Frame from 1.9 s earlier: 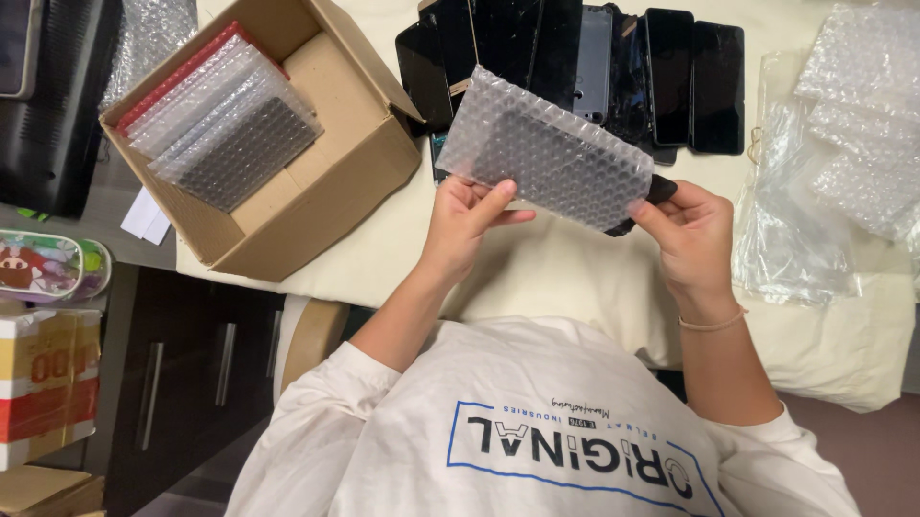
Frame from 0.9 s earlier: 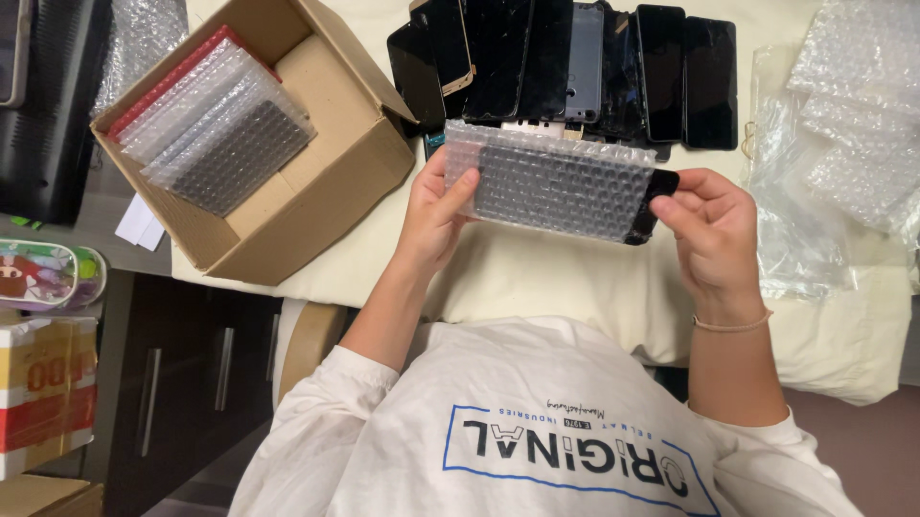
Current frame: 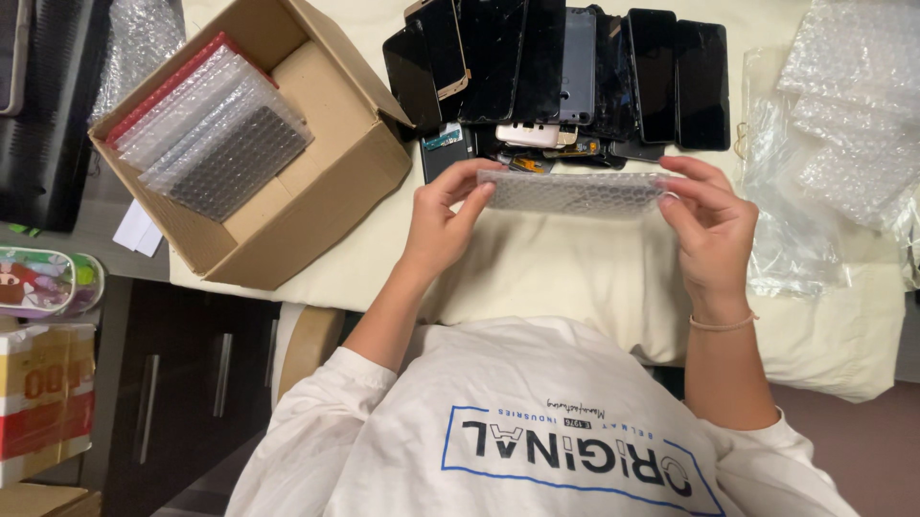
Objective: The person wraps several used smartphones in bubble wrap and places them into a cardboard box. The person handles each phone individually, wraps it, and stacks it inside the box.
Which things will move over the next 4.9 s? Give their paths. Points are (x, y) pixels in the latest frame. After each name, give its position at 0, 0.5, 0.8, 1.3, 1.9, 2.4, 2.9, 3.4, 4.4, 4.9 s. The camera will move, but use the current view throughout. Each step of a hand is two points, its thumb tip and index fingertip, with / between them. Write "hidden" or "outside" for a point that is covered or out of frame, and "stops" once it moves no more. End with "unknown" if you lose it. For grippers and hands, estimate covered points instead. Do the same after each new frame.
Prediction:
black phone screen: (571, 192) (583, 182) (583, 193) (554, 194) (226, 151) (244, 155) (231, 151) (231, 163) stops
clear bubble wrap pouch: (571, 192) (583, 182) (583, 193) (554, 194) (227, 151) (242, 152) (229, 148) (226, 156) stops
clear bubble wrap pouch: (852, 53) (852, 53) (852, 53) (852, 53) hidden hidden hidden hidden (881, 63) outside
left hand: (489, 186)/(498, 170) (496, 192)/(511, 170) (500, 193)/(508, 183) (480, 201)/(485, 196) (176, 221)/(153, 217) (186, 211)/(196, 199) (167, 208)/(142, 172) (301, 168)/(253, 134) (567, 284)/(563, 254) (591, 260)/(584, 225)
right hand: (661, 197)/(659, 185) (665, 181)/(672, 174) (665, 190)/(671, 182) (626, 190)/(624, 187) (299, 98)/(262, 79) (284, 111)/(278, 112) (265, 126)/(247, 79) (386, 224)/(379, 202) (909, 72)/outside outside

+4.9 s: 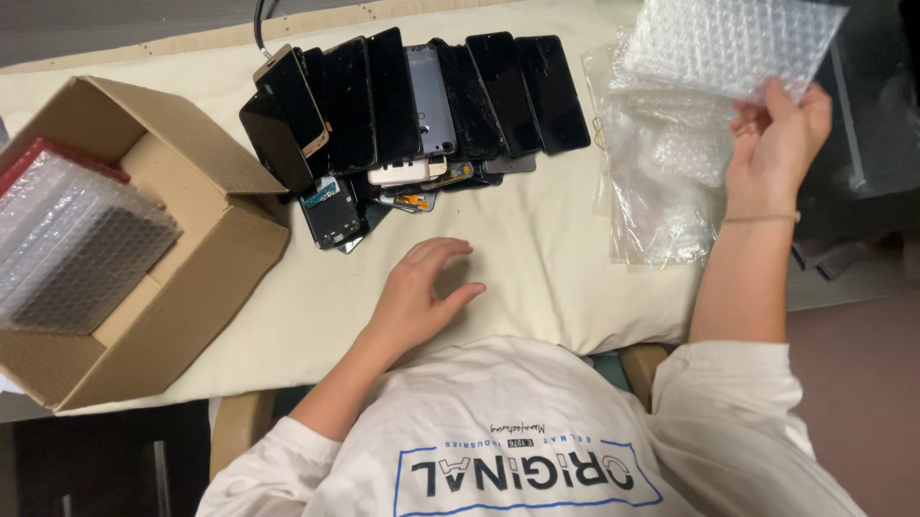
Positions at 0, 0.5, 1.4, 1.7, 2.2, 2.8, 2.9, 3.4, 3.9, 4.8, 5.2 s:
black phone screen with silver back: (553, 93) (553, 93) (553, 93) (547, 96) (559, 84) (560, 194) (550, 208) (510, 227) (494, 227) (451, 249) (453, 251)
clear bubble wrap pouch: (733, 46) (471, 228) (405, 262) (377, 262) (370, 261) (369, 252) (369, 249) (384, 257) (406, 248) (426, 255) (419, 258)
left hand: (481, 286)/(469, 253) (512, 303)/(472, 156) (407, 299)/(406, 210) (378, 295)/(369, 218) (377, 294)/(358, 221) (378, 285)/(359, 206) (385, 284)/(357, 203) (403, 295)/(381, 202) (347, 246)/(364, 240) (333, 255)/(375, 225) (346, 248)/(357, 210)
right hand: (771, 86)/(783, 77) (483, 268)/(457, 270) (461, 285)/(450, 284) (542, 137)/(583, 117) (568, 123)/(594, 104) (610, 186)/(609, 184) (594, 196)/(593, 196) (552, 207)/(548, 194) (539, 205)/(538, 207) (537, 243)/(529, 225) (520, 243)/(513, 254)

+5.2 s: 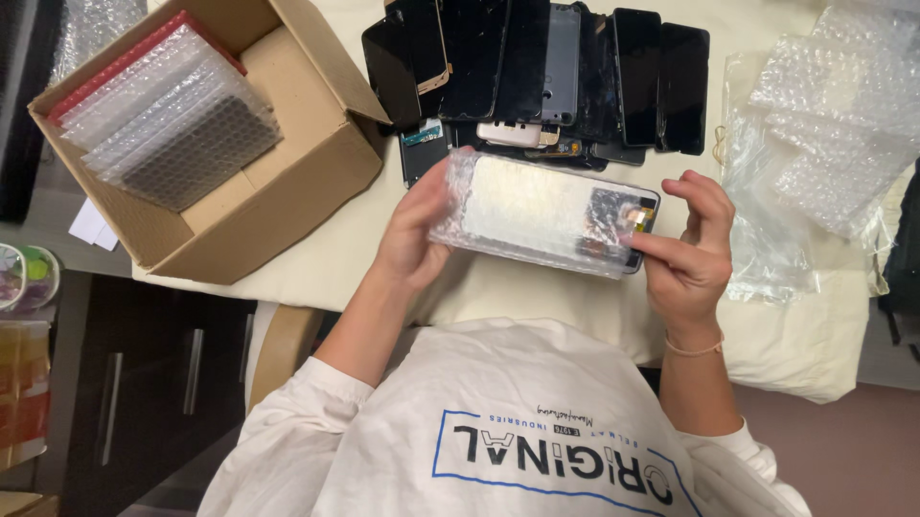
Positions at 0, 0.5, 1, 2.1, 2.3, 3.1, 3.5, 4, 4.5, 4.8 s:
black phone screen with silver back: (561, 215) (568, 219) (549, 226) (485, 211) (407, 193) (224, 141) (221, 164) stops
clear bubble wrap pouch: (535, 211) (546, 216) (551, 226) (492, 208) (416, 188) (218, 137) (215, 157) stops
bubble wrap pouch with white label: hidden hidden hidden hidden hidden hidden outside outside outside (591, 95)
left hand: (451, 185)/(466, 150) (469, 202)/(475, 155) (489, 213)/(495, 168) (492, 227)/(500, 244) (402, 242)/(392, 250) (171, 149)/(185, 153) (197, 139)/(161, 92) (542, 171)/(548, 143) (544, 155)/(526, 93) (623, 235)/(546, 62)
right hand: (635, 225)/(625, 233) (667, 226)/(681, 208) (629, 236)/(661, 220) (511, 294)/(515, 295) (407, 340)/(408, 332) (431, 314)/(433, 305) (542, 276)/(552, 262) (837, 15)/outside outside (601, 203)/(586, 172)

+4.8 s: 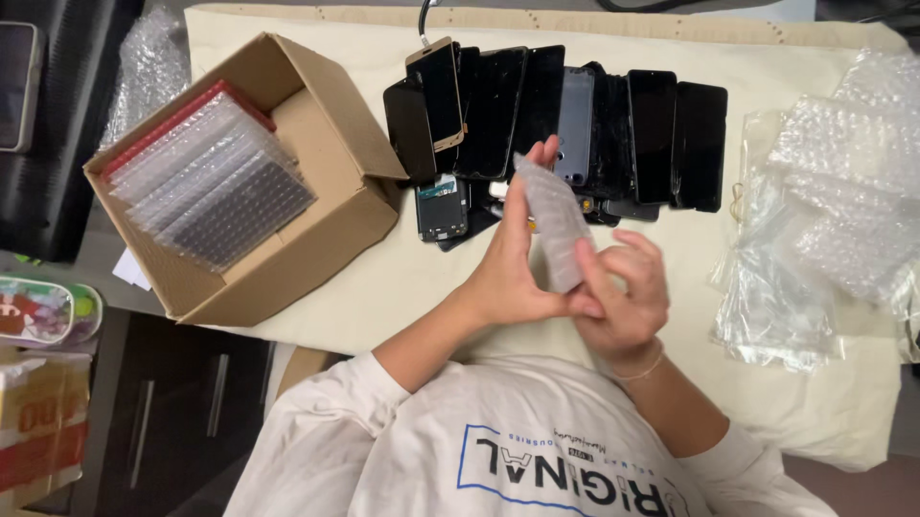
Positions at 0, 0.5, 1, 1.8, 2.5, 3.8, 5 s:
black phone screen with orange cable: (700, 146) (703, 146) (727, 136) (627, 265) (600, 258) (564, 230) (560, 266)
bubble wrap pouch with white label: (553, 223) (494, 287) (455, 261) (466, 259) (502, 245) (548, 247) (534, 297)
left hand: (609, 313)/(540, 145) (533, 336)/(522, 204) (509, 288)/(519, 201) (522, 297)/(538, 189) (370, 207)/(447, 176) (476, 228)/(477, 199) (488, 263)/(480, 246)
right hand: (593, 274)/(578, 245) (670, 185)/(727, 197) (731, 177)/(766, 173) (688, 276)/(695, 250) (646, 294)/(639, 314) (653, 276)/(658, 249) (647, 281)/(648, 273)

